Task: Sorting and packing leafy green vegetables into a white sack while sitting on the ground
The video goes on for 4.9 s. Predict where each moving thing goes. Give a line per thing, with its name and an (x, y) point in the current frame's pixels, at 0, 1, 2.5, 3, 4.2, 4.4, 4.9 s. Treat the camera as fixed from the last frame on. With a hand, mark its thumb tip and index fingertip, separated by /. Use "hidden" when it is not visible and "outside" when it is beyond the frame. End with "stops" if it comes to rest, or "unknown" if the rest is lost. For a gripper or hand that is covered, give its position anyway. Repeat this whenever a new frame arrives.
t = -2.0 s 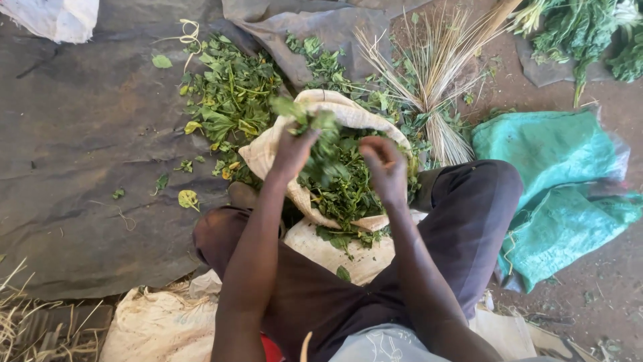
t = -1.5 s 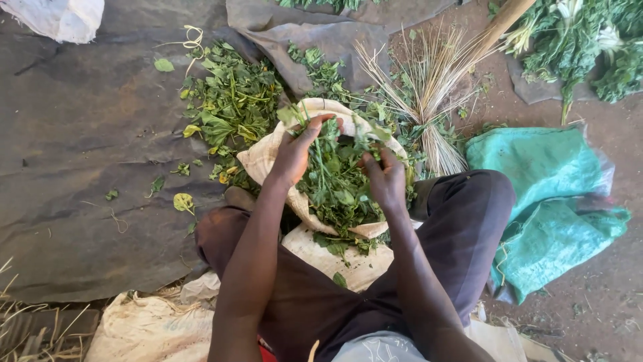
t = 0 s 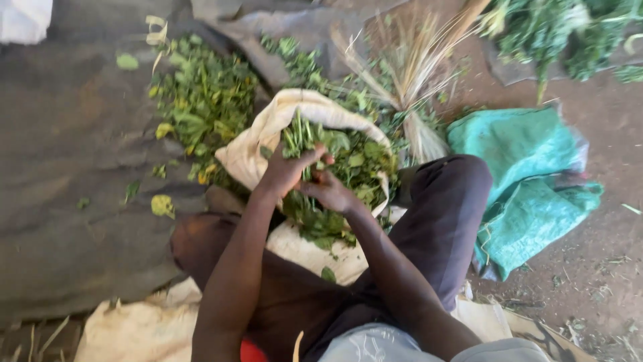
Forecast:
bunch of leafy green stems: (304, 156) (233, 111) (260, 133) (202, 124) (226, 120) (223, 119) (211, 114)
left hand: (318, 152)/(322, 143) (249, 98)/(240, 96) (259, 119)/(250, 104) (216, 119)/(205, 113) (238, 112)/(225, 109) (242, 113)/(219, 110) (229, 120)/(203, 98)
right hand: (295, 187)/(304, 196) (307, 198)/(305, 165) (327, 154)/(327, 150) (316, 186)/(300, 158) (369, 178)/(369, 179) (369, 159)/(369, 157) (329, 155)/(329, 152)

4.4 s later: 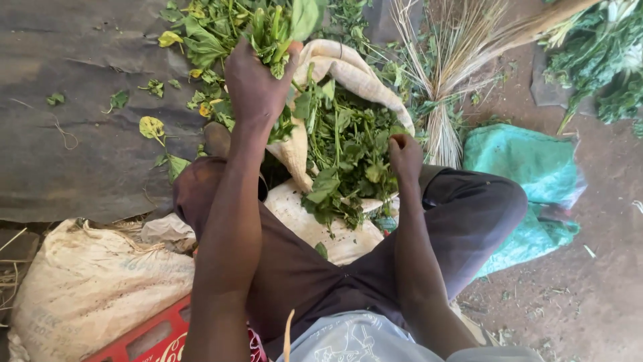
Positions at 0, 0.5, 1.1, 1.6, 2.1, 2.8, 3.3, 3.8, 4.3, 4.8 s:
bunch of leafy green stems: (273, 48) (266, 38) (283, 36) (326, 89) (345, 108) (359, 130) (365, 125) (340, 92) (290, 80) (292, 68)
left hand: (298, 49)/(273, 36) (283, 53)/(264, 15) (297, 52)/(265, 3) (336, 108)/(345, 82) (359, 125)/(345, 77) (365, 148)/(364, 105) (363, 141)/(364, 108) (354, 115)/(352, 90) (312, 72)/(306, 61) (313, 66)/(317, 61)
right hand: (392, 141)/(392, 139) (351, 123)/(352, 120) (346, 150)/(358, 140) (330, 126)/(329, 121) (351, 130)/(370, 93) (422, 110)/(426, 103) (474, 46)/outside (326, 125)/(317, 119) (357, 139)/(373, 139) (371, 160)/(365, 144)

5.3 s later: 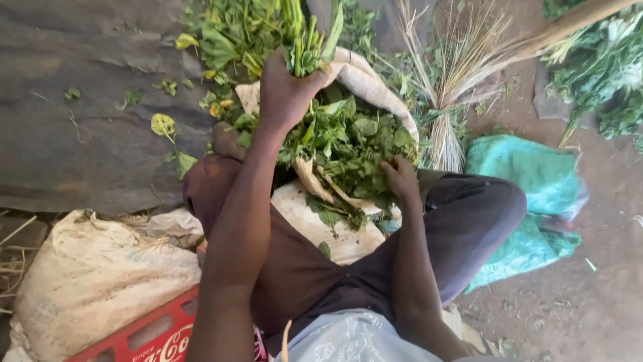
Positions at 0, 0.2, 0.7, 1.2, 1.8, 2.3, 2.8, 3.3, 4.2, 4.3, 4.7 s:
bunch of leafy green stems: (306, 65) (311, 72) (327, 81) (369, 117) (286, 55) (324, 79) (252, 48) (257, 47) (330, 77) (350, 100) (353, 125)
left hand: (321, 74)/(315, 67) (328, 77)/(317, 63) (337, 97)/(334, 90) (397, 136)/(401, 118) (308, 47)/(283, 36) (358, 89)/(341, 84) (270, 33)/(257, 16) (287, 51)/(262, 12) (355, 90)/(352, 61) (372, 117)/(369, 87) (379, 133)/(386, 98)
right hand: (384, 164)/(383, 167) (395, 161)/(391, 156) (411, 155)/(400, 162) (389, 118)/(399, 108) (359, 143)/(363, 162) (406, 145)/(410, 133) (334, 121)/(334, 115) (386, 131)/(378, 119) (424, 128)/(412, 129) (416, 120)/(410, 131) (387, 123)/(381, 121)

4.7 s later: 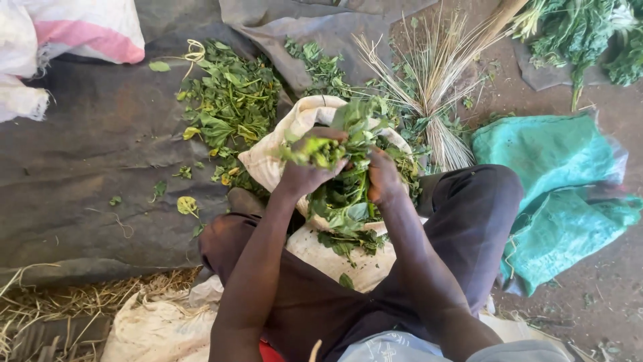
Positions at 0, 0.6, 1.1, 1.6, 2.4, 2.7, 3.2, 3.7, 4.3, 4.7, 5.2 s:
bunch of leafy green stems: (332, 161) (320, 143) (295, 144) (236, 130) (314, 143) (314, 152) (333, 168) (261, 160) (227, 155) (226, 143) (235, 142)
left hand: (343, 160)/(338, 130) (343, 142)/(333, 133) (321, 155)/(311, 129) (246, 111)/(214, 109) (331, 144)/(317, 123) (316, 144)/(315, 130) (335, 186)/(330, 152) (265, 141)/(250, 129) (245, 138)/(221, 128) (253, 137)/(233, 126) (262, 136)/(239, 119)
right hand: (369, 149)/(365, 149) (345, 166)/(354, 160) (340, 175)/(345, 174) (417, 56)/(433, 20) (326, 103)/(331, 81) (307, 193)/(331, 135) (322, 193)/(346, 196) (327, 189)/(323, 174) (319, 178)/(325, 149) (348, 161)/(366, 142) (346, 169)/(361, 145)

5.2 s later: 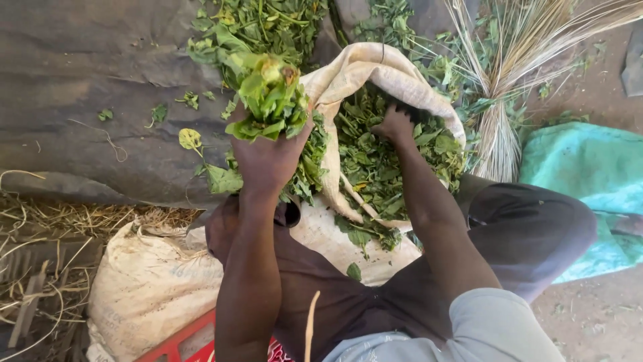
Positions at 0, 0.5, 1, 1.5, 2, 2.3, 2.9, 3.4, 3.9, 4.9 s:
bunch of leafy green stems: (273, 111) (273, 104) (264, 107) (254, 104) (259, 107) (269, 102) (268, 106) (262, 112) (263, 107) (365, 141)
left hand: (311, 108)/(286, 79) (312, 99)/(286, 70) (290, 91)/(279, 79) (275, 87)/(266, 78) (285, 87)/(265, 68) (291, 82)/(272, 66) (292, 83)/(278, 69) (287, 85)/(272, 73) (287, 89)/(261, 66) (383, 157)/(385, 105)
right hand: (369, 129)/(394, 103) (383, 129)/(393, 118) (398, 159)/(410, 137) (436, 161)/(426, 147) (370, 169)/(370, 164) (356, 121)/(372, 126) (387, 176)/(382, 167) (460, 168)/(457, 161) (358, 125)/(363, 126) (417, 143)/(417, 102)

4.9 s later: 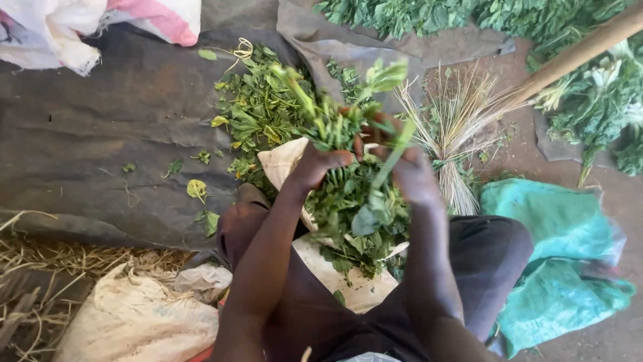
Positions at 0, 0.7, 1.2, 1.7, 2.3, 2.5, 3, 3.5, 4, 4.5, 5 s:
bunch of leafy green stems: (342, 151) (364, 144) (336, 141) (295, 126) (280, 134) (281, 138) (279, 134) (283, 129) (301, 130) (368, 169) (365, 170)
left hand: (355, 161)/(354, 128) (379, 170)/(363, 169) (353, 124)/(354, 120) (299, 100)/(290, 130) (282, 105)/(284, 120) (287, 105)/(286, 127) (292, 109)/(280, 99) (297, 113)/(288, 104) (316, 114)/(309, 101) (396, 164)/(374, 135) (376, 164)/(357, 131)
right hand: (378, 148)/(373, 121) (366, 179)/(363, 173) (375, 160)/(369, 137) (372, 184)/(380, 164) (373, 200)/(373, 176) (372, 190)/(378, 170) (403, 162)/(401, 154) (340, 182)/(345, 177) (444, 141)/(446, 123) (391, 145)/(380, 102) (385, 143)/(386, 117)

